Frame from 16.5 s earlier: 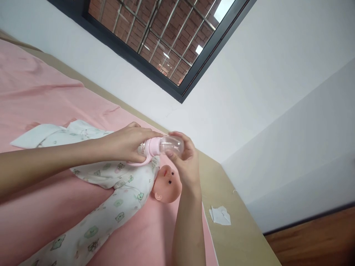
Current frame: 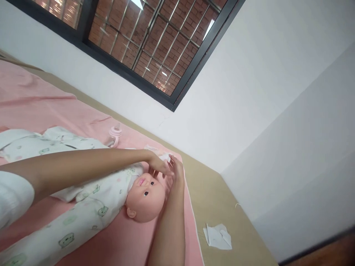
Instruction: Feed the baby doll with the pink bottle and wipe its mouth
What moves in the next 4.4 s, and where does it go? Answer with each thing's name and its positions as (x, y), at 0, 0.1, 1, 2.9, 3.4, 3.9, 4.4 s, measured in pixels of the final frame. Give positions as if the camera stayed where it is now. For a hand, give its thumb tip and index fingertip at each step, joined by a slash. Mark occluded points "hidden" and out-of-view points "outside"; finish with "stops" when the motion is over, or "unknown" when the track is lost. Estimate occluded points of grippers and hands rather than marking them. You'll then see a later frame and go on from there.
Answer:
white tissue: (165, 157) (173, 157) (149, 158) (143, 169) (141, 177) (143, 178) (147, 170)

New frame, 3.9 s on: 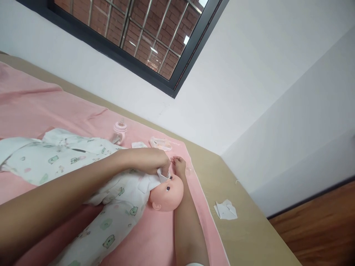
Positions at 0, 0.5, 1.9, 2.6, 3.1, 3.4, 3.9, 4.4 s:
white tissue: (162, 175) (166, 168) (162, 169) (165, 165) (162, 168) (164, 171) (165, 175) (167, 169)
left hand: (154, 172)/(157, 181) (153, 161)/(155, 164) (150, 162)/(153, 169) (154, 160)/(155, 166) (152, 163)/(153, 168) (152, 165)/(153, 175) (153, 170)/(154, 174) (156, 164)/(160, 174)

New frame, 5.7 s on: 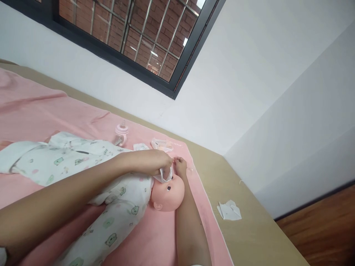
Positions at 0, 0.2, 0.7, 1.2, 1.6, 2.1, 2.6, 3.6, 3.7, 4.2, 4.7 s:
pink baby bottle with handles: (120, 135) (120, 135) (120, 135) (120, 135) (120, 135) (120, 135) (120, 135) (120, 135) (120, 135) (124, 134) (146, 131)
clear plastic bottle cap: (190, 171) (190, 171) hidden hidden hidden hidden hidden (189, 171) (189, 170) (189, 170) (194, 164)
white tissue: (164, 176) (163, 172) (158, 152) (164, 149) (174, 157) (166, 138) (163, 144) stops
left hand: (154, 169)/(159, 183) (154, 167)/(160, 180) (152, 141)/(159, 150) (140, 119)/(146, 116) (122, 121)/(119, 112) (119, 114)/(118, 110) (119, 112)/(118, 108) (117, 131)/(112, 118) (120, 135)/(115, 120) (127, 135)/(125, 121) (148, 133)/(148, 114)
right hand: (175, 159)/(174, 158) (175, 159)/(175, 158) (169, 145)/(166, 137) (174, 143)/(173, 141) (178, 148)/(176, 141) (171, 135)/(169, 131) (176, 143)/(176, 139) (188, 172)/(195, 166) (188, 172)/(195, 166) (188, 172)/(195, 167) (189, 157)/(195, 156)

